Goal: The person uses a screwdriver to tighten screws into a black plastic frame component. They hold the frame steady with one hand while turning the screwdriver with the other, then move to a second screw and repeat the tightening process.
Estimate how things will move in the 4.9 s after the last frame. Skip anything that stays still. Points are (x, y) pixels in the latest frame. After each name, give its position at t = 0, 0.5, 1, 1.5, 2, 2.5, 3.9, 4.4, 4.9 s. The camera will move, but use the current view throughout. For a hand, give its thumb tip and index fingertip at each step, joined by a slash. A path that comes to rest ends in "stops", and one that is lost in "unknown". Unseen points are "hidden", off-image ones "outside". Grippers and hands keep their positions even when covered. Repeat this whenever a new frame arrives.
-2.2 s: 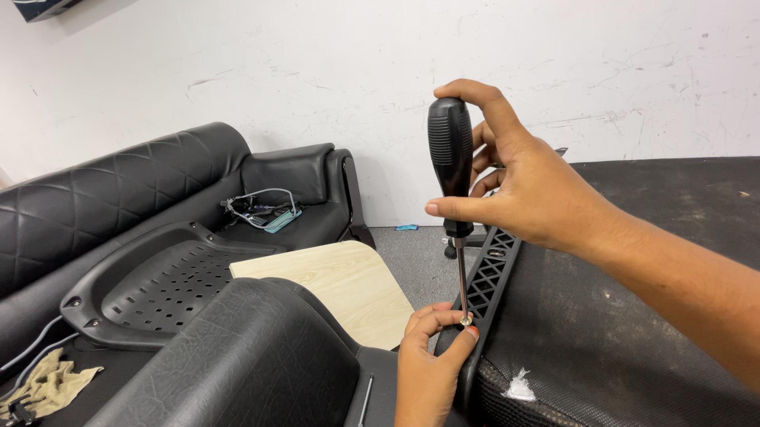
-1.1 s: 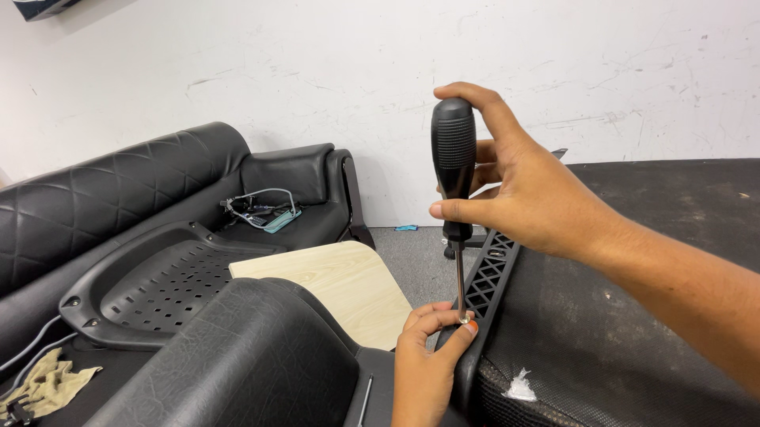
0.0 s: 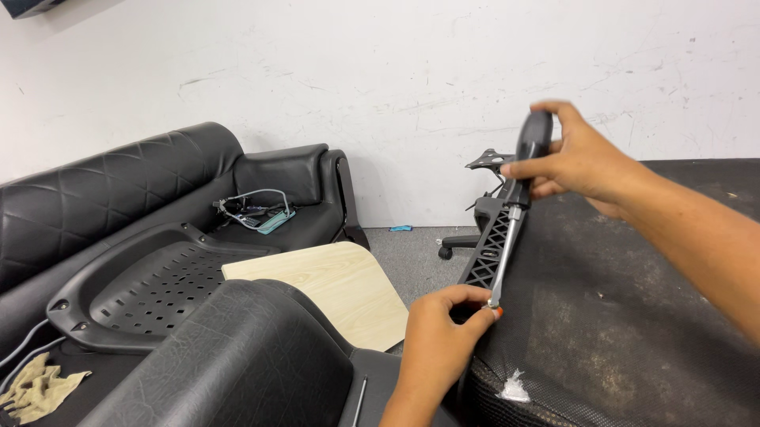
black-handled screwdriver: (518, 202) (533, 264) (557, 231) (557, 231) (557, 231) (557, 231) (557, 231) (551, 236) (546, 240)
silver screw: (492, 305) (495, 295) (536, 237) (614, 240) (730, 240) outside hidden hidden hidden
left hand: (495, 313)/(490, 302) (503, 303)/(497, 293) (540, 248)/(534, 240) (618, 245)/(609, 238) (748, 243)/outside outside outside (642, 162)/(648, 161) (466, 200)/(460, 204)
right hand: (508, 176)/(538, 106) (523, 237)/(547, 207) (523, 214)/(545, 222) (608, 228)/(624, 251) (743, 240)/outside outside outside (607, 223)/(651, 240) (524, 245)/(566, 252)

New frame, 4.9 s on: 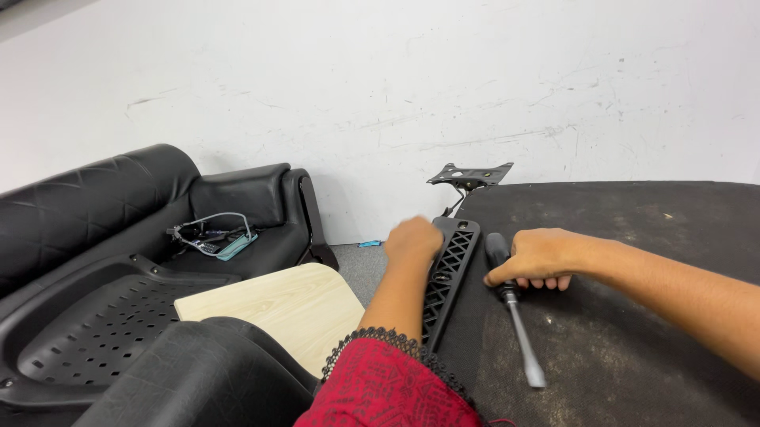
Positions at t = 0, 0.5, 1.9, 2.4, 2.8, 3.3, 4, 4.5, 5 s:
black-handled screwdriver: (508, 293) (524, 267) (462, 173) (451, 174) (450, 181) (552, 172) outside (720, 198) (728, 187)
left hand: (432, 232)/(427, 235) (445, 239)/(442, 262) (472, 276)/(431, 262) (469, 276)/(431, 262) (469, 278)/(431, 265) (506, 277)/(459, 235) (634, 309)/(584, 274) (577, 281)/(535, 255) (676, 276)/(627, 220)
right hand: (490, 282)/(531, 287) (506, 249)/(527, 268) (460, 172)/(471, 163) (455, 173)/(459, 151) (461, 178)/(459, 152) (551, 157)/(555, 139) outside (691, 191)/(682, 205) (706, 182)/(695, 196)

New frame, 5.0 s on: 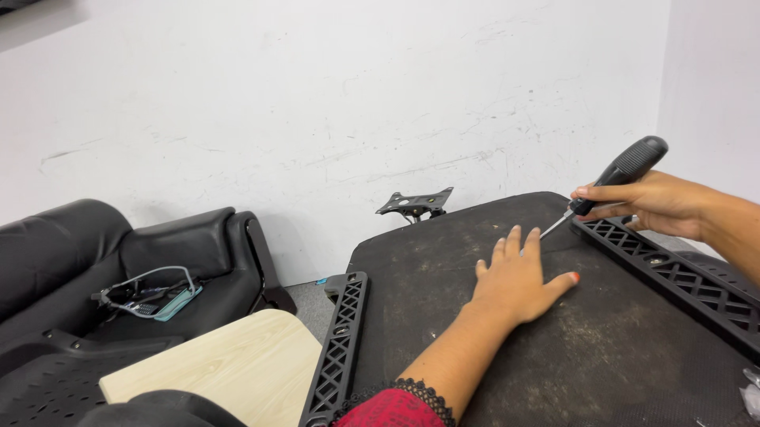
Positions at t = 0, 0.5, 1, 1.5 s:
black-handled screwdriver: (590, 199) outside outside outside
left hand: (571, 277)/(529, 231) (720, 236)/(719, 219) outside outside
right hand: (581, 193)/(579, 204) outside outside outside

